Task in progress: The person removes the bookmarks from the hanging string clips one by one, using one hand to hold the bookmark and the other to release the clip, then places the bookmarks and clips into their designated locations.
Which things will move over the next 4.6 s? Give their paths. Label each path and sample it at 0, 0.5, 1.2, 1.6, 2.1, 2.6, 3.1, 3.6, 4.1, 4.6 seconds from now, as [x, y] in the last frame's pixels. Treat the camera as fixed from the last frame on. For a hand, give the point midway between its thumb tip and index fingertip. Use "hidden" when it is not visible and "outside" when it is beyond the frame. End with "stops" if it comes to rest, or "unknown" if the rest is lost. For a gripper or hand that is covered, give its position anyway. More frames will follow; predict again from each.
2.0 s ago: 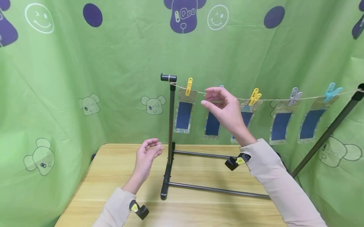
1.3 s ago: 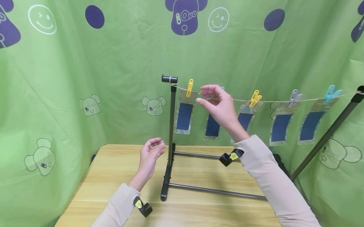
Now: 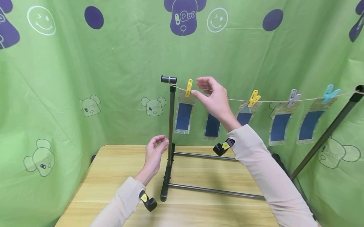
left hand: [176, 138] [178, 137] [180, 135] stops

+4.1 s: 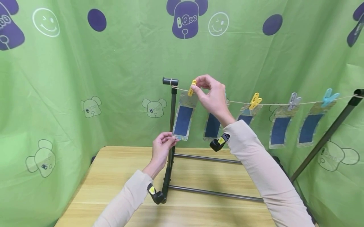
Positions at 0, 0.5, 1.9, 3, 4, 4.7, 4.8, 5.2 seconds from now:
blue bookmark in clear sleeve: [184, 118] [182, 118] [173, 119] [166, 121] [156, 126] [153, 130] [152, 131] [151, 134]
yellow clothespin: [192, 88] [194, 85] [197, 92] [195, 103] [191, 114] [189, 123] [188, 123] [187, 128]
left hand: [184, 136] [182, 136] [174, 139] [166, 141] [157, 146] [155, 150] [154, 150] [153, 153]
right hand: [202, 85] [204, 83] [207, 87] [206, 97] [201, 109] [199, 117] [198, 118] [196, 122]

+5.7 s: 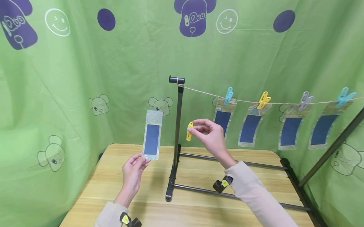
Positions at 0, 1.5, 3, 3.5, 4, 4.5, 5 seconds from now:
blue bookmark in clear sleeve: [152, 136] [141, 145] [129, 156] [128, 158] [127, 162] [125, 165] [126, 168]
yellow clothespin: [189, 132] [185, 141] [176, 151] [175, 156] [174, 160] [171, 165] [170, 168]
left hand: [154, 154] [144, 163] [131, 173] [130, 175] [128, 178] [128, 181] [127, 183]
right hand: [200, 127] [194, 137] [186, 147] [184, 152] [182, 155] [180, 160] [178, 164]

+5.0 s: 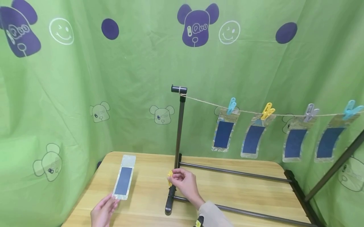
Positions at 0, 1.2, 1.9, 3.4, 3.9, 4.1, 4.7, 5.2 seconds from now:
blue bookmark in clear sleeve: [125, 178] [123, 182] [122, 182] [121, 185] stops
yellow clothespin: [170, 178] [165, 186] [163, 188] [160, 194] [160, 193] [160, 193] [157, 193] [156, 193]
left hand: [125, 193] [124, 197] [122, 198] [121, 199] stops
right hand: [179, 174] [174, 181] [172, 184] [170, 189] [168, 191] stops

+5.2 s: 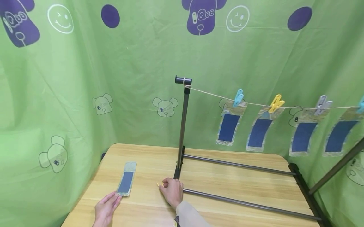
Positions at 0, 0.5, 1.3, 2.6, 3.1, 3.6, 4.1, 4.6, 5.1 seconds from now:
left hand: [127, 192] [126, 193] [124, 193] [126, 184] [129, 180] [136, 176] [141, 174] [145, 172] [149, 170]
right hand: [170, 182] [171, 183] [171, 181] [171, 173] [174, 170] [179, 168] [183, 165] [187, 163] [195, 157]

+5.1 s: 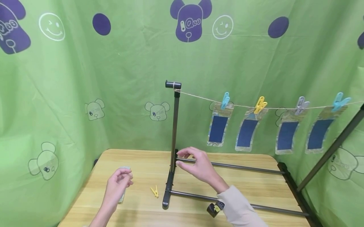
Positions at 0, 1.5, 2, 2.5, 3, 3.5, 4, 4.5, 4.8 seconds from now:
left hand: [141, 173] [166, 165] [173, 160] [180, 156] [187, 152] [196, 149] [201, 146] [207, 145] [209, 143]
right hand: [186, 158] [207, 144] [215, 138] [223, 129] [231, 120] [237, 113] [243, 105] [243, 102] [243, 101]

